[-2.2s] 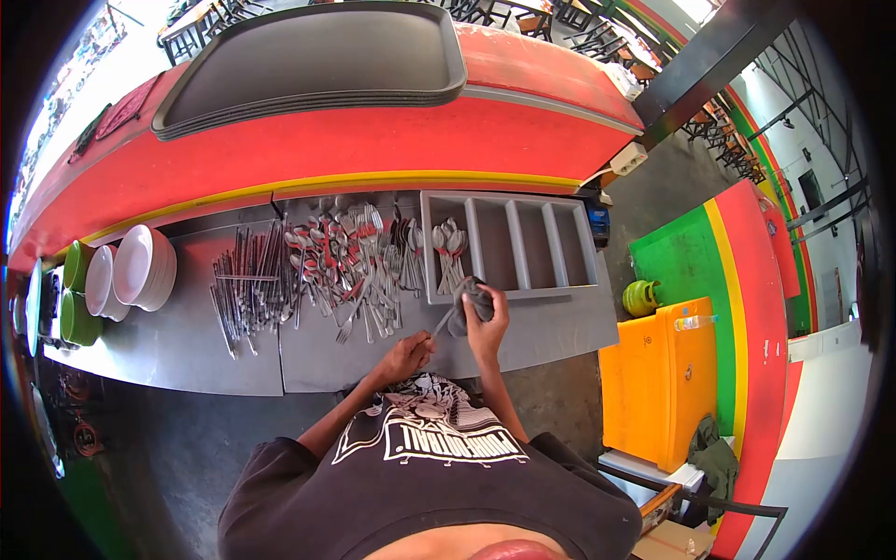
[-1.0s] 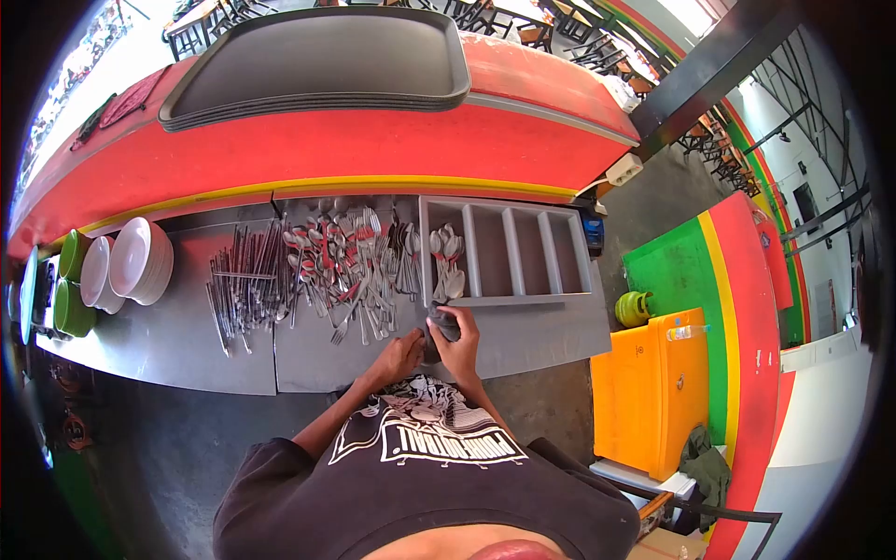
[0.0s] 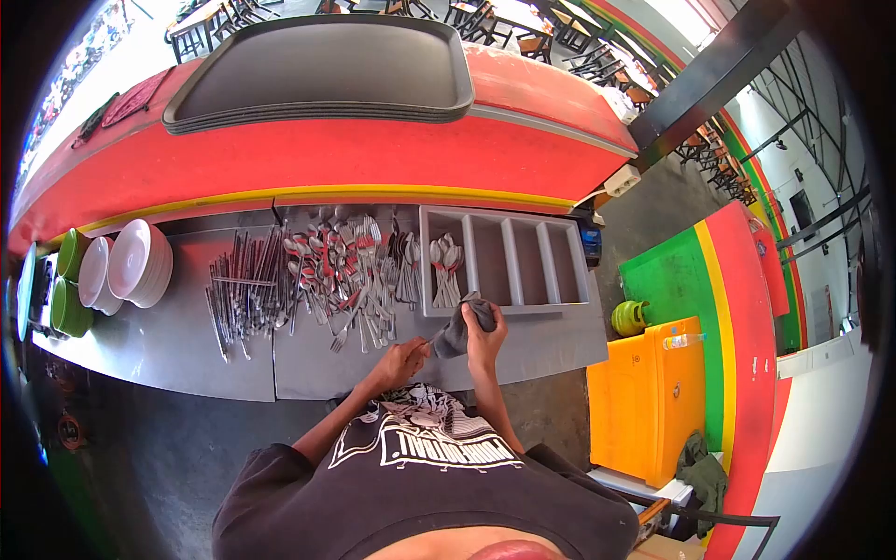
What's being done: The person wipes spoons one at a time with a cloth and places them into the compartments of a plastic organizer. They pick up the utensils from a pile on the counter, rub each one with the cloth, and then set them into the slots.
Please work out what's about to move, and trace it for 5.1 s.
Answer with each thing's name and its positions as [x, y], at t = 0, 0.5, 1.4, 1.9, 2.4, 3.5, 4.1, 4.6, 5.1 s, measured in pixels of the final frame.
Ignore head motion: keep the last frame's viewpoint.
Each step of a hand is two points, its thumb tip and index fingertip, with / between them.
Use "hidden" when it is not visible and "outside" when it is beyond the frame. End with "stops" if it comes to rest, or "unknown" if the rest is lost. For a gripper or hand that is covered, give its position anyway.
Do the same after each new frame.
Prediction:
dark gray cloth: [466, 323] [471, 320] [435, 344] [445, 357] [441, 361] [429, 369] [425, 357] [438, 349] [446, 338]
metal spoon: [440, 336] [443, 334] [439, 300] [438, 313] [436, 329] hidden hidden hidden hidden
left hand: [421, 357]/[423, 354] [421, 351]/[422, 356] [419, 335]/[423, 352] [438, 337]/[437, 352] [436, 334]/[435, 352] [441, 326]/[434, 317] [429, 320]/[424, 302] [427, 307]/[430, 296] [422, 298]/[421, 287]
right hand: [467, 306]/[476, 304] [473, 303]/[482, 302] [428, 329]/[420, 332] [437, 327]/[433, 332] [439, 328]/[432, 331] [417, 345]/[427, 324] [424, 337]/[433, 329] [455, 334]/[454, 329] [460, 308]/[485, 314]

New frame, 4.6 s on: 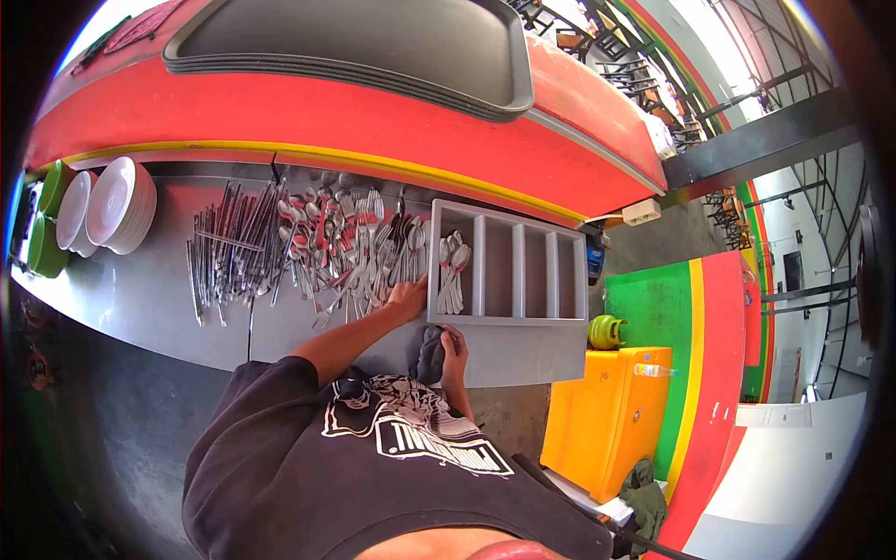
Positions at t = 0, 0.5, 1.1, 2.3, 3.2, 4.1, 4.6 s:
metal spoon: hidden hidden hidden [403, 308] [402, 329] [391, 299] [428, 302]
left hand: [419, 299]/[425, 287] [417, 290]/[417, 278] [409, 283]/[407, 280] [405, 334]/[396, 329] [393, 345]/[393, 353] [398, 326]/[395, 324] [397, 347]/[405, 337]
right hand: [445, 334]/[444, 327] [455, 309]/[477, 316] [445, 300]/[468, 310] [423, 326]/[423, 324] [414, 333]/[422, 323] [425, 332]/[439, 311] [410, 344]/[419, 323]

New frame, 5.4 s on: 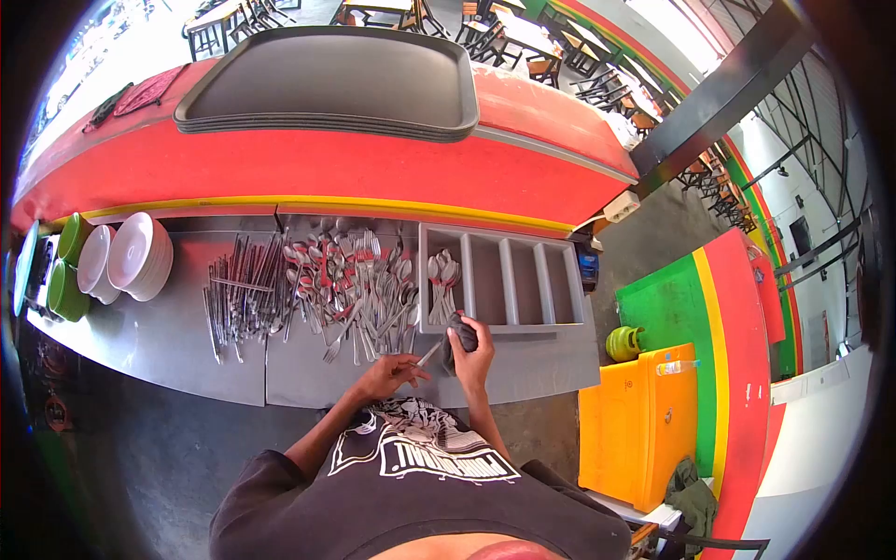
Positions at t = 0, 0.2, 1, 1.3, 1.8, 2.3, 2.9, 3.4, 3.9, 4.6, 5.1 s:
dark gray cloth: [459, 339] [473, 333] [427, 355] [446, 348] [456, 347] [457, 350] [440, 367] [446, 367] [444, 371] [430, 364] [447, 343]
metal spoon: [433, 350] [438, 340] [433, 320] [448, 326] [439, 352] [441, 334] [446, 341] [449, 345] [451, 344] [443, 315] [446, 322]
left hand: [415, 373]/[423, 363] [415, 373]/[423, 365] [405, 362]/[409, 353] [420, 366]/[423, 361] [420, 370]/[423, 365] [421, 361]/[421, 361] [421, 364]/[421, 363] [426, 374]/[422, 366] [424, 375]/[423, 376] [417, 351]/[417, 350] [420, 353]/[417, 354]
right hand: [452, 330]/[465, 321] [471, 322]/[484, 315] [415, 353]/[421, 338] [437, 339]/[445, 325] [459, 328]/[469, 321] [477, 326]/[477, 325] [453, 332]/[456, 337] [456, 336]/[449, 338] [454, 343]/[447, 347] [420, 362]/[431, 343] [440, 331]/[450, 321]

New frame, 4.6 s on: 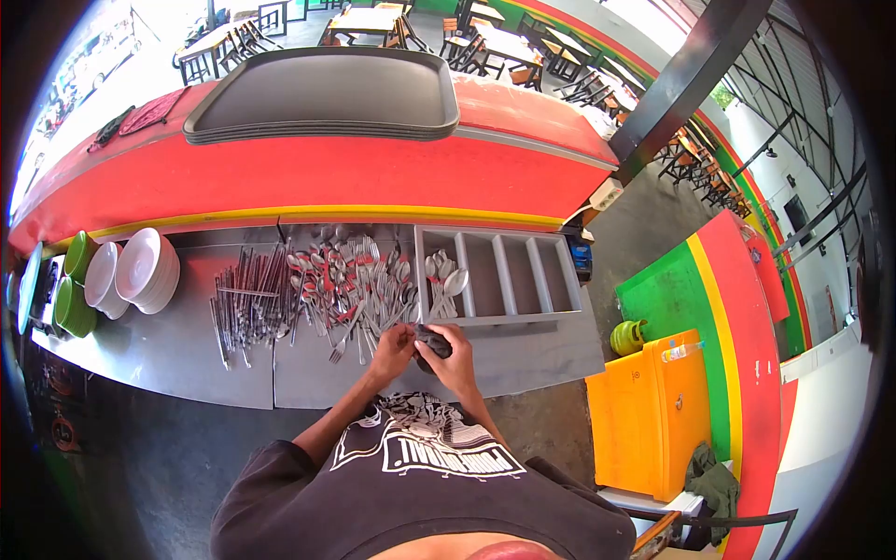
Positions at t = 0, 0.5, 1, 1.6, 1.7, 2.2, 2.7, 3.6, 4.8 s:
dark gray cloth: [431, 346] [447, 326] [481, 302] [422, 342] [423, 340] [458, 323] [462, 333] [436, 357] [438, 366]
metal spoon: [441, 302] [445, 308] [445, 315] [428, 298] [431, 300] [446, 314] [445, 309] [410, 285] [429, 318]
left hand: [418, 338]/[419, 337] [421, 339]/[419, 342] [422, 342]/[422, 343] [409, 328]/[409, 329] [409, 331]/[409, 331] [419, 338]/[419, 342] [417, 332]/[417, 338] [399, 317]/[400, 325] [419, 331]/[420, 339]
right hand: [422, 344]/[431, 326] [439, 315]/[448, 305] [477, 289]/[487, 282] [411, 336]/[416, 325] [411, 333]/[417, 322] [451, 308]/[461, 301] [462, 313]/[469, 313] [432, 340]/[437, 337] [437, 344]/[441, 345]

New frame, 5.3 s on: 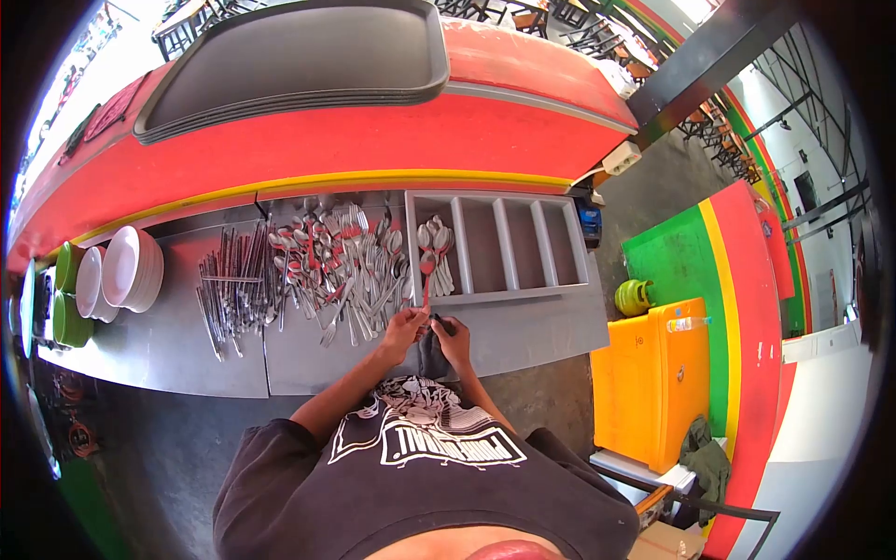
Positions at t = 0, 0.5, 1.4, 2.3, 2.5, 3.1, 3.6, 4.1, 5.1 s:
dark gray cloth: [435, 347] [437, 346] [433, 347] [433, 345] [433, 343] [433, 348] [423, 340] [451, 343] [579, 367]
metal spoon: [426, 284] [428, 281] [425, 259] hidden hidden hidden hidden hidden hidden
metal spoon: hidden hidden hidden [372, 272] [367, 280] [384, 294] [389, 307] [431, 334] [533, 381]
left hand: [425, 309]/[426, 316] [436, 310]/[436, 322] [429, 297]/[408, 298] [384, 295]/[379, 289] [387, 302]/[378, 302] [390, 317]/[388, 317] [400, 332]/[399, 336] [440, 361]/[441, 357] [533, 415]/[530, 410]
right hand: [433, 321]/[438, 321] [435, 324]/[439, 322] [439, 324]/[444, 323] [439, 323]/[445, 322] [438, 323]/[443, 321] [438, 323]/[442, 323] [448, 336]/[443, 325] [449, 354]/[456, 334] [579, 364]/[586, 348]

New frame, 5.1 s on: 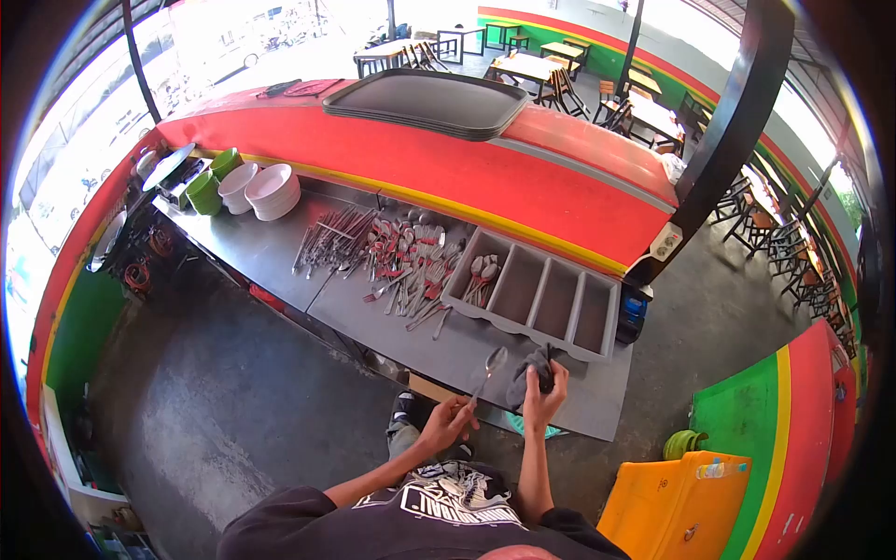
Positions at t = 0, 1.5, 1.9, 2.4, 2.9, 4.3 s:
dark gray cloth: [532, 377] [513, 383] [477, 411] [478, 412] [490, 411] [517, 387]
metal spoon: [487, 375] [479, 388] [468, 380] [487, 382] [502, 385] [470, 371]
left hand: [471, 407]/[473, 407] [456, 422]/[461, 424] [450, 413]/[455, 424] [459, 419]/[460, 434] [471, 424]/[473, 428] [445, 403]/[448, 413]
right hand: [532, 370]/[547, 362] [517, 379]/[530, 372] [484, 411]/[486, 401] [478, 410]/[481, 402] [492, 405]/[497, 396] [519, 383]/[526, 377]

